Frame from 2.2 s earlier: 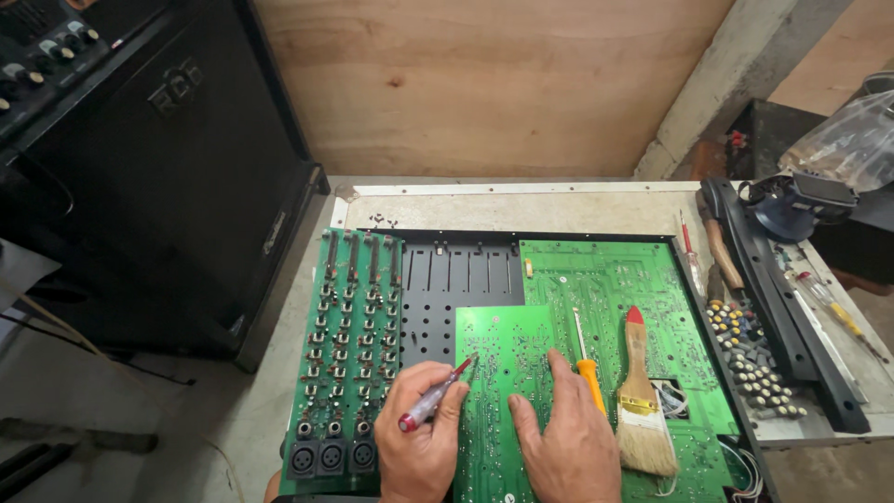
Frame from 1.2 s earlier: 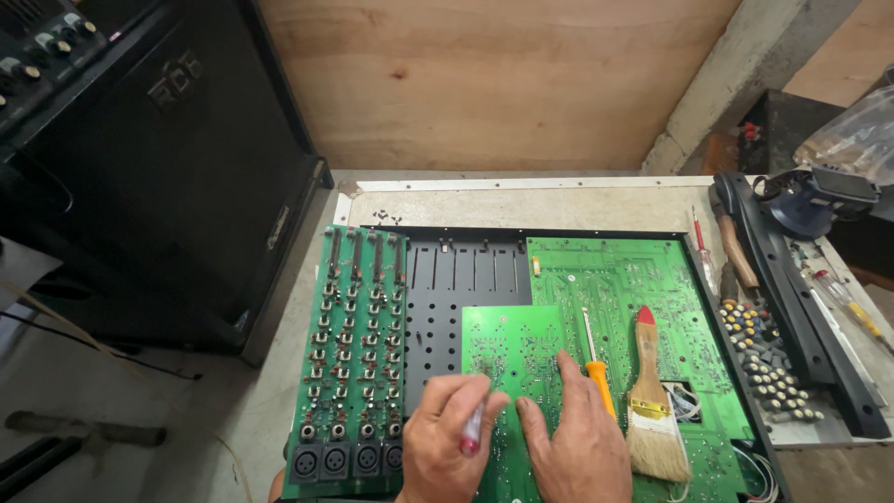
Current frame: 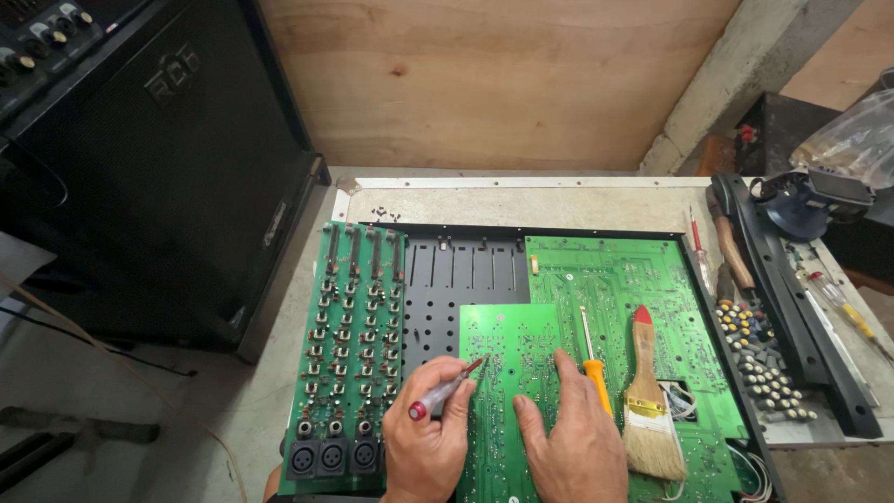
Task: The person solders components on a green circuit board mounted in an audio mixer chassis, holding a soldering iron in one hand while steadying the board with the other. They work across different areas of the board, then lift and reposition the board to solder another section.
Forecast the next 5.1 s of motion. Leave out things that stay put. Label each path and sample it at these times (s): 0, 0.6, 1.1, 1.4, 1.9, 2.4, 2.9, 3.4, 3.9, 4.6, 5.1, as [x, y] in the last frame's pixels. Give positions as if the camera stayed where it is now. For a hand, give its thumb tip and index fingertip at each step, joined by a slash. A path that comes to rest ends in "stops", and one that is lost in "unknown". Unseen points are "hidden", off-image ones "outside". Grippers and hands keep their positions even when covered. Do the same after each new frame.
clear tester screwdriver with red cap: [444, 390] [440, 392] [504, 428] [511, 434] [522, 437] [521, 434] [519, 433] [522, 435] [519, 432] [517, 432] [504, 429]
left hand: [466, 382]/[455, 369] [469, 386]/[449, 374] [517, 412]/[505, 380] [536, 422]/[509, 383] [523, 430]/[513, 384] [524, 420]/[512, 376] [528, 413]/[513, 378] [531, 417]/[512, 377] [521, 417]/[506, 375] [523, 418]/[509, 376] [525, 410]/[502, 380]

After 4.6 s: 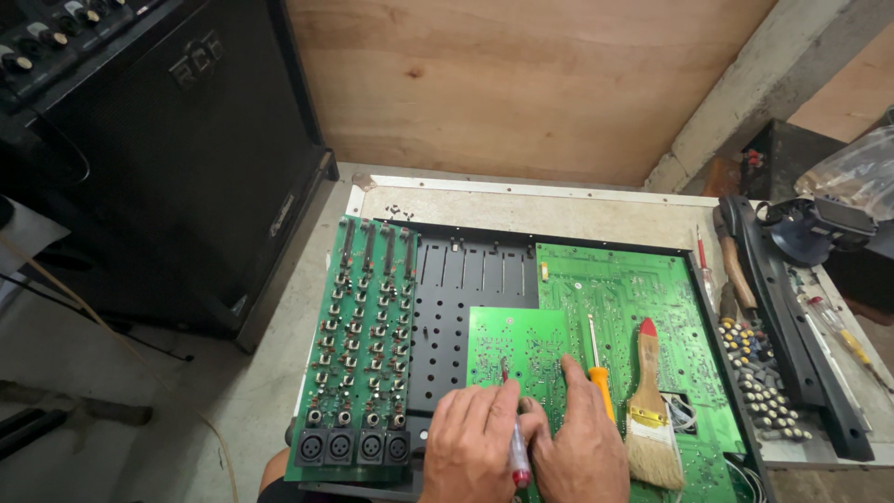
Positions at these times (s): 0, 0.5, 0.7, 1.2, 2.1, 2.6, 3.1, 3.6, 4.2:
clear tester screwdriver with red cap: [515, 436] [503, 432] [467, 414] [452, 397] [496, 440] [458, 412] [460, 404] [477, 410] [453, 387]
left hand: [522, 423]/[511, 380] [525, 415]/[505, 384] [495, 397]/[485, 376] [479, 386]/[466, 371] [517, 427]/[509, 401] [488, 402]/[475, 384] [491, 395]/[476, 377] [504, 401]/[487, 374] [480, 380]/[469, 364]

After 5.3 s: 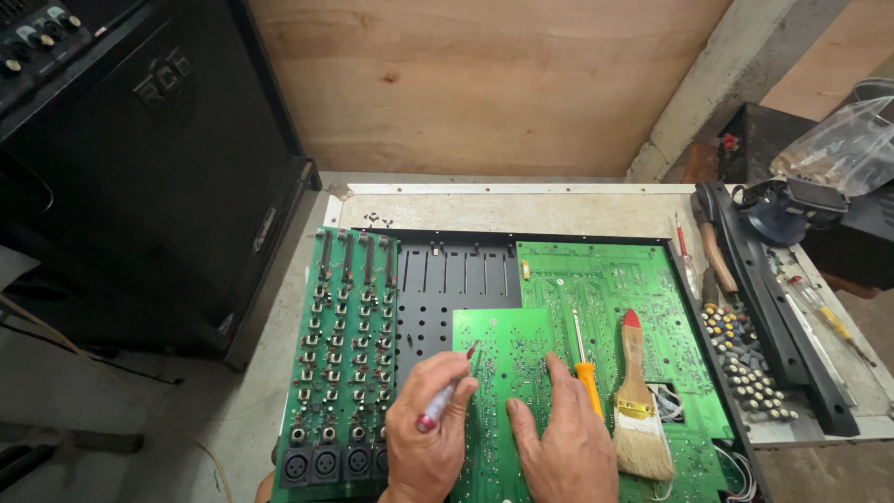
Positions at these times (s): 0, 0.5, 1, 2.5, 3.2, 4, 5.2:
clear tester screwdriver with red cap: [444, 393] [449, 395] [447, 396] [435, 393] [458, 413] [459, 409] [470, 434]
left hand: [472, 381]/[460, 364] [476, 386]/[464, 369] [475, 387]/[467, 369] [464, 381]/[456, 365] [487, 402]/[478, 384] [485, 398]/[475, 380] [494, 417]/[485, 396]

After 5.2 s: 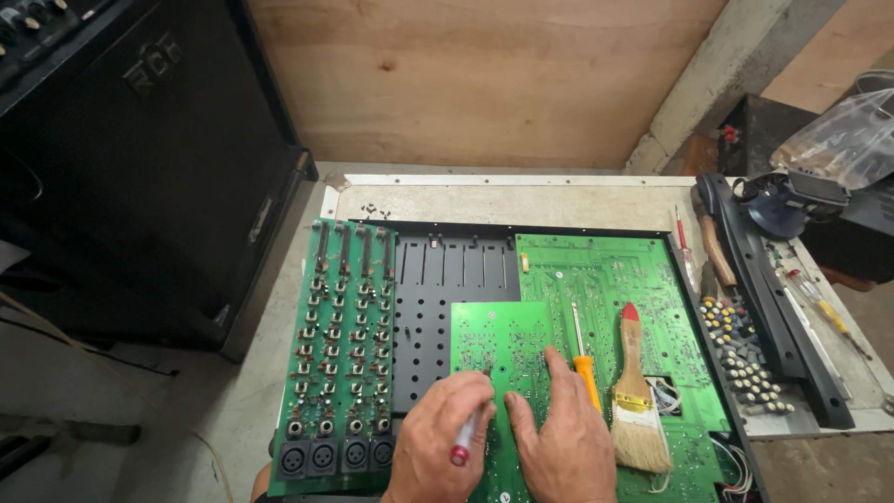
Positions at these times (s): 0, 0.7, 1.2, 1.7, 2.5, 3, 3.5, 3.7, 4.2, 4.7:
clear tester screwdriver with red cap: [468, 426] [480, 433] [478, 427] [433, 399] [440, 394] [432, 391] [451, 403] [439, 390] [429, 387] [422, 388]
left hand: [492, 409]/[483, 388] [494, 422]/[490, 400] [486, 421]/[487, 397] [459, 387]/[452, 372] [468, 385]/[457, 370] [459, 380]/[453, 365] [478, 391]/[464, 372] [465, 381]/[453, 364] [458, 378]/[450, 365] [450, 377]/[445, 362]

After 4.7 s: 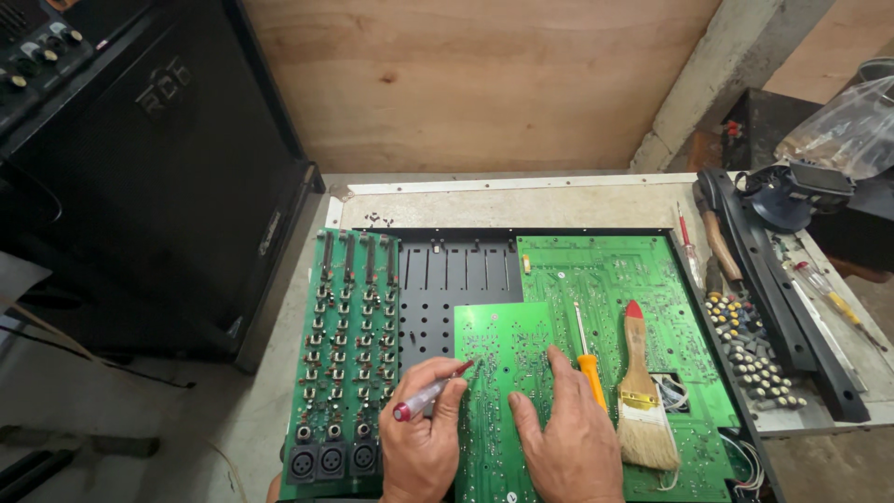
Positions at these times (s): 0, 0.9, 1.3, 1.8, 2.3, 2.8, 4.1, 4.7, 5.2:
clear tester screwdriver with red cap: [430, 393] [446, 400] [446, 400] [432, 399] [444, 396] [429, 391] [451, 433] [456, 437] [475, 442]
left hand: [458, 381]/[452, 366] [475, 390]/[467, 372] [476, 389]/[468, 373] [468, 385]/[460, 370] [476, 385]/[468, 369] [460, 375]/[454, 356] [474, 410]/[470, 391] [477, 409]/[475, 393] [491, 416]/[490, 396]

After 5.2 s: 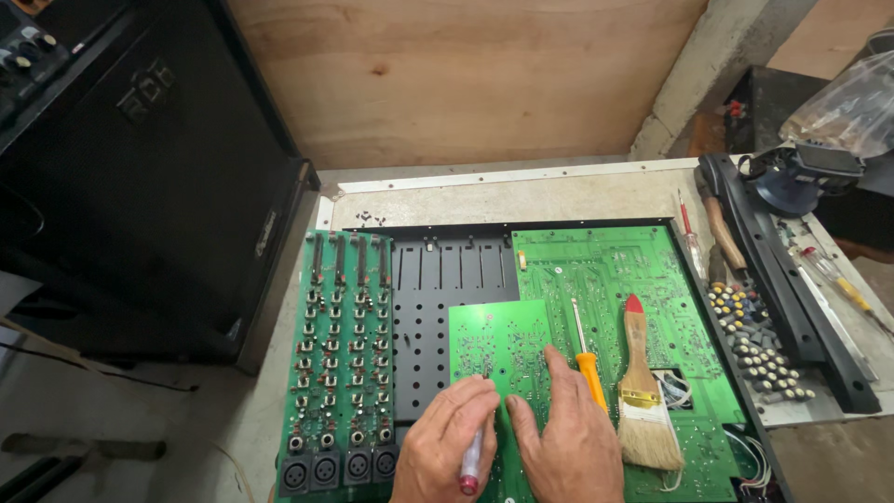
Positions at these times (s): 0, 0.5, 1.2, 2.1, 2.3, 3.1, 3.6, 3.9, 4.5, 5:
clear tester screwdriver with red cap: [475, 442] [425, 413] [445, 422] [441, 409] [447, 407] [455, 415] [422, 408] [420, 407] [433, 416] [441, 420]
left hand: [491, 414]/[489, 394] [453, 393]/[451, 375] [472, 403]/[468, 383] [470, 394]/[462, 374] [474, 390]/[462, 372] [479, 390]/[465, 371] [455, 389]/[445, 374] [455, 390]/[440, 376] [466, 398]/[454, 387] [476, 405]/[458, 391]

